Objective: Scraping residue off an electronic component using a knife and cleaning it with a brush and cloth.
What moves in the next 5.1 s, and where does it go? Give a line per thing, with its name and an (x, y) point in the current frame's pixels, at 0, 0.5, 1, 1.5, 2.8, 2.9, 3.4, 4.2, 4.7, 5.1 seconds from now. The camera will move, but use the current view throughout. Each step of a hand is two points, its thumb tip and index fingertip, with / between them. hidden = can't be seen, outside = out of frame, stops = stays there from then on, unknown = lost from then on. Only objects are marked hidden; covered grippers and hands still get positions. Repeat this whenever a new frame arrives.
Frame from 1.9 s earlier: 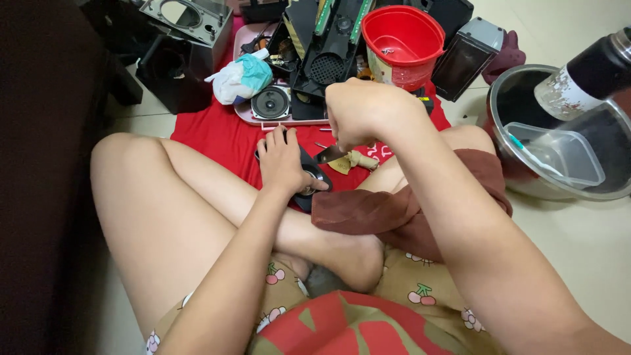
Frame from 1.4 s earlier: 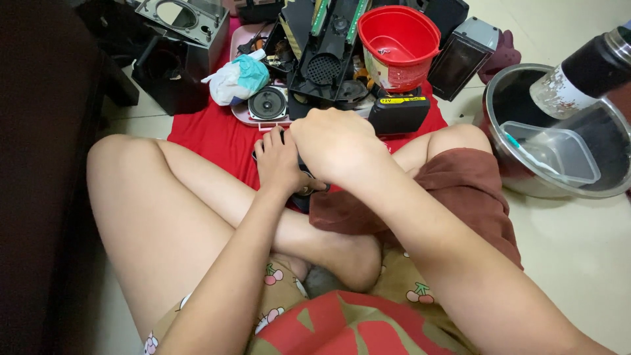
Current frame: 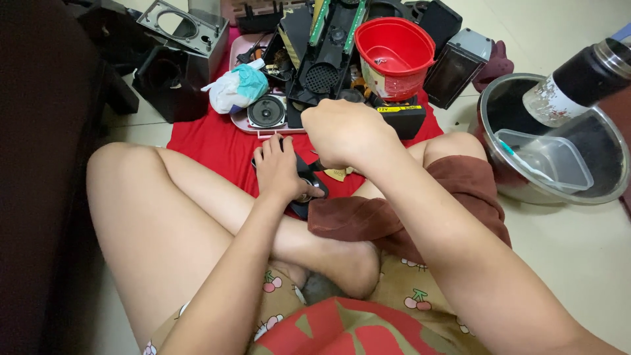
knife with silver handle: (320, 164) (318, 165) (326, 160) (325, 162) (325, 162) (327, 162) (320, 166) (326, 164) (335, 161) (334, 159)
right hand: (333, 155)/(327, 144) (330, 156)/(322, 143) (340, 155)/(332, 144) (338, 153)/(333, 142) (339, 157)/(331, 149) (340, 156)/(332, 147) (334, 162)/(328, 151) (341, 157)/(336, 152) (348, 159)/(340, 155) (347, 159)/(338, 151)

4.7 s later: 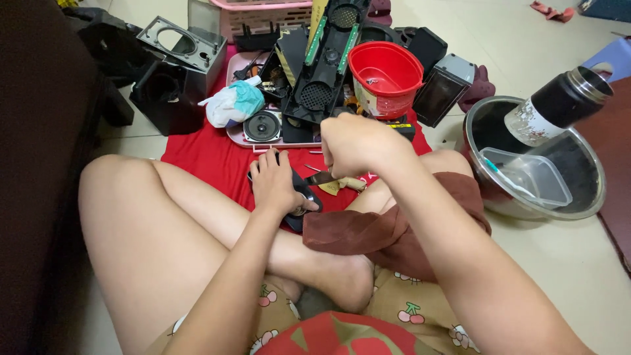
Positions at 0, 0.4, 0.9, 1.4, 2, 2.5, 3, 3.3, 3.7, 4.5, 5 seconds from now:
knife with silver handle: (328, 176) (328, 174) (320, 178) (327, 174) (335, 171) (340, 170) (316, 179) (311, 181) (325, 174) (332, 171) (336, 169)
black speaker panel: (298, 190) (296, 191) (294, 191) (293, 205) (294, 193) stops
left hand: (316, 213)/(283, 156) (314, 211)/(282, 156) (314, 211)/(282, 156) (308, 198)/(281, 159) (312, 211)/(281, 156) (309, 215)/(260, 150) (304, 208)/(267, 155) stops
right hand: (341, 174)/(334, 170) (340, 174)/(332, 166) (336, 168)/(330, 162) (308, 182)/(306, 170) (348, 167)/(344, 165) (353, 169)/(351, 157) (329, 168)/(328, 162) (324, 168)/(322, 162) (330, 176)/(336, 154) (316, 175)/(316, 159) (351, 161)/(353, 154)

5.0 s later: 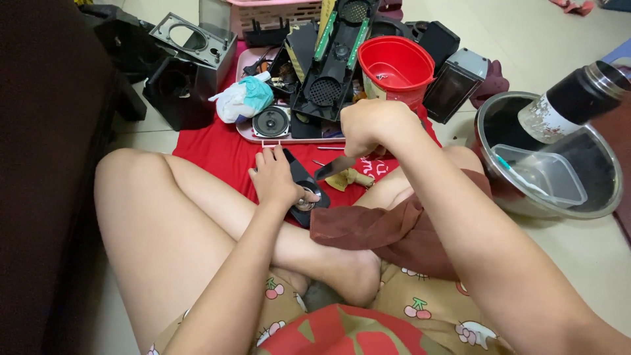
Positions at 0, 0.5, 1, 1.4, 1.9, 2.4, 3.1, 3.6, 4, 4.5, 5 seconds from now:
knife with silver handle: (346, 162) (343, 166) (341, 170) (336, 171) (330, 172) (334, 174) (347, 174) (340, 178) (347, 178) (343, 179) (340, 179)
right hand: (362, 154)/(363, 147) (333, 166)/(331, 154) (347, 173)/(363, 140) (327, 169)/(327, 155) (344, 164)/(345, 149) (347, 175)/(347, 151) (364, 170)/(364, 157) (354, 178)/(351, 159) (364, 179)/(363, 161) (355, 183)/(355, 160) (352, 180)/(352, 159)

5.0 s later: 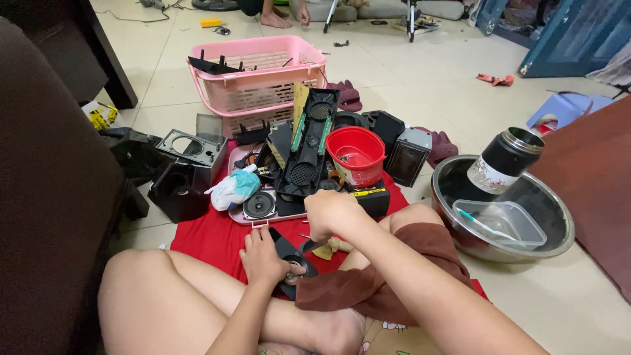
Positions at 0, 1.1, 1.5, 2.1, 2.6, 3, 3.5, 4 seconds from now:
knife with silver handle: (314, 243) (340, 229) (347, 228) (336, 228) (336, 230) (335, 229) (336, 229) (336, 236)
left hand: (302, 275)/(266, 229) (300, 268)/(265, 224) (297, 266)/(263, 223) stops
right hand: (324, 242)/(323, 224) (350, 224)/(350, 222) (337, 225)/(355, 228) (326, 231)/(350, 233) (325, 232)/(348, 237) (323, 231)/(348, 233) (327, 234)/(347, 233) (326, 240)/(344, 242)

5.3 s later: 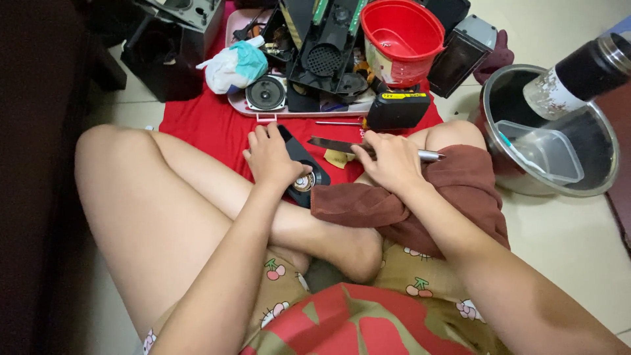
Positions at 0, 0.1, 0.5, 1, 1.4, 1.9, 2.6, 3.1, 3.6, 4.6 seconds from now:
knife with silver handle: (367, 151) (372, 153) (374, 158) (373, 156) (373, 157) (374, 157) (374, 155) (374, 157) (372, 161) (372, 163)
right hand: (355, 150)/(368, 152) (352, 152)/(375, 157) (350, 158)/(373, 162) (348, 158)/(371, 161) (348, 160)/(372, 164) (349, 161)/(373, 165) (347, 156)/(382, 165) (349, 159)/(375, 164) (349, 162)/(371, 163) (349, 163)/(370, 166)

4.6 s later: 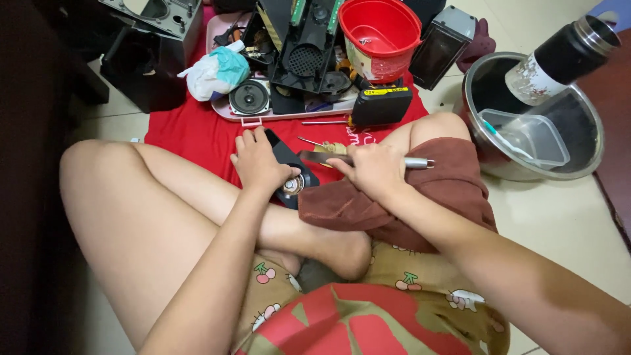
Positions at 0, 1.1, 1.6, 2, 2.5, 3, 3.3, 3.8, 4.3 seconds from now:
knife with silver handle: (357, 161) (354, 141) (339, 108) (336, 111) (333, 112) (320, 132) (333, 113) (329, 107) (329, 105)
right hand: (334, 162)/(356, 163) (333, 153)/(357, 146) (315, 143)/(330, 122) (313, 145)/(326, 122) (312, 140)/(319, 122) (301, 146)/(303, 138) (313, 144)/(321, 123) (312, 134)/(316, 117) (311, 140)/(320, 112)

